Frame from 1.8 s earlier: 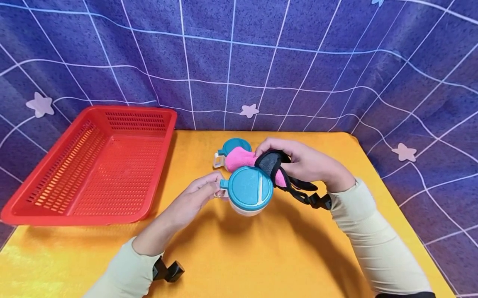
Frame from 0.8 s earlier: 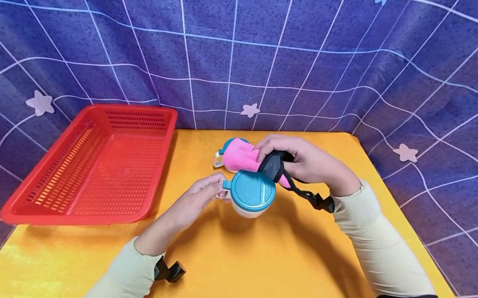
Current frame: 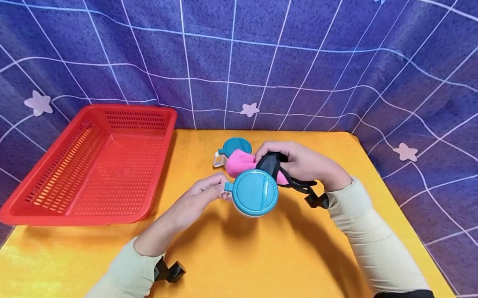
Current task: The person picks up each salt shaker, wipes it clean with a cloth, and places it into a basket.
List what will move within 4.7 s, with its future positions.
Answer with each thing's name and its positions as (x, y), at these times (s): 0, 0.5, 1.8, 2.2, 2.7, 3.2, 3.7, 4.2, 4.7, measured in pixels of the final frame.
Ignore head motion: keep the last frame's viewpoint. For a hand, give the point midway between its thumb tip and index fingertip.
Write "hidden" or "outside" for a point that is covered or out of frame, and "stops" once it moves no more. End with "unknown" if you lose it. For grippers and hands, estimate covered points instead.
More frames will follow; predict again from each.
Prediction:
salt shaker with teal lid: (254, 194) (257, 197) (249, 182) (245, 178) (239, 175) (232, 177) (226, 180) (234, 189) (241, 181)
pink cloth with black trim: (263, 166) (257, 167) (268, 156) (267, 158) (263, 159) (252, 164) (245, 164) (246, 160) (260, 162)
left hand: (221, 191) (224, 194) (217, 181) (214, 178) (214, 176) (215, 177) (216, 181) stops
right hand: (256, 168) (253, 168) (261, 161) (263, 162) (255, 169) (244, 181) (234, 182) (239, 167) (254, 165)

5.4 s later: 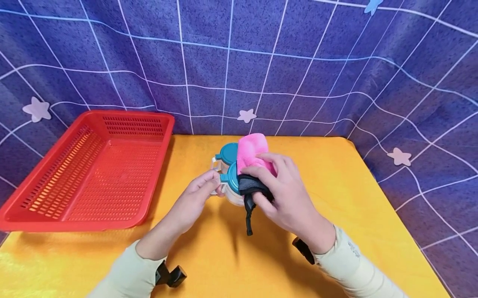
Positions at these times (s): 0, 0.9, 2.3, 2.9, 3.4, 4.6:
salt shaker with teal lid: (233, 184) (234, 194) (229, 182) (234, 196) (236, 184) (229, 179)
pink cloth with black trim: (253, 167) (243, 164) (248, 168) (244, 163) (256, 165) (251, 170)
left hand: (213, 184) (221, 190) (217, 184) (224, 189) (216, 184) (214, 181)
right hand: (244, 181) (235, 172) (236, 187) (235, 176) (249, 168) (239, 189)

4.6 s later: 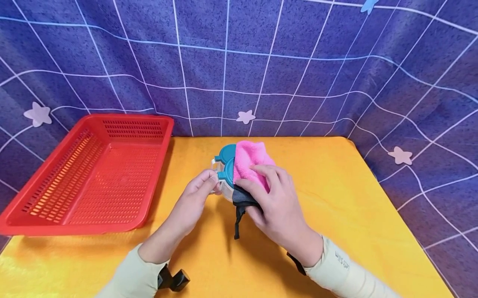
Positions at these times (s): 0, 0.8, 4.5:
salt shaker with teal lid: (228, 180) (233, 168) hidden
pink cloth with black trim: (249, 171) (263, 168) (310, 162)
right hand: (237, 190) (256, 180) (303, 172)

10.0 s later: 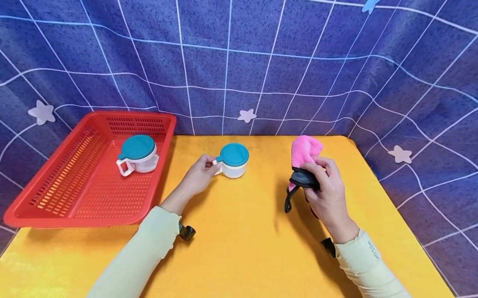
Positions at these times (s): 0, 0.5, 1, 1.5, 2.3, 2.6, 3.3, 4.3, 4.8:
salt shaker with teal lid: (234, 160) (232, 162) (234, 161) (240, 163) (238, 167) (238, 174) (237, 172) (237, 179) (236, 180)
pink cloth with black trim: (304, 162) (302, 162) (301, 163) (291, 164) (268, 178) (269, 177) (267, 180) stops
left hand: (213, 163) (214, 170) (211, 166) (210, 168) (207, 175) (208, 180) (205, 178) (204, 182) (203, 182)
right hand: (298, 172) (296, 172) (295, 172) (285, 172) (260, 182) (262, 181) (260, 182) (257, 181) (256, 185)

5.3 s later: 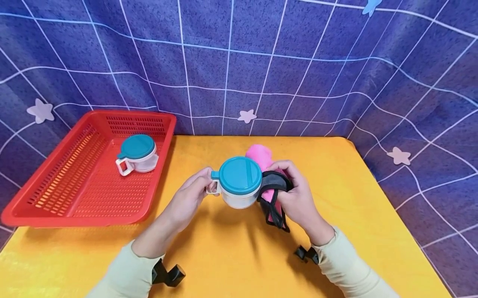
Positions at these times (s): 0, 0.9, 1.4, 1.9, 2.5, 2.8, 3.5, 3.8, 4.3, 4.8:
salt shaker with teal lid: (240, 181) (241, 183) (238, 179) (240, 180) (236, 176) (239, 172) (240, 173) (239, 171) (239, 171) (233, 165)
pink cloth with black trim: (269, 177) (269, 178) (266, 181) (270, 170) (266, 178) (269, 168) (270, 166) (267, 170) (267, 167) (259, 174)
left hand: (205, 183) (207, 184) (204, 180) (208, 182) (205, 179) (207, 178) (210, 179) (208, 176) (211, 179) (206, 171)
right hand: (261, 182) (260, 182) (257, 187) (261, 178) (256, 184) (259, 177) (261, 171) (256, 180) (254, 178) (245, 189)

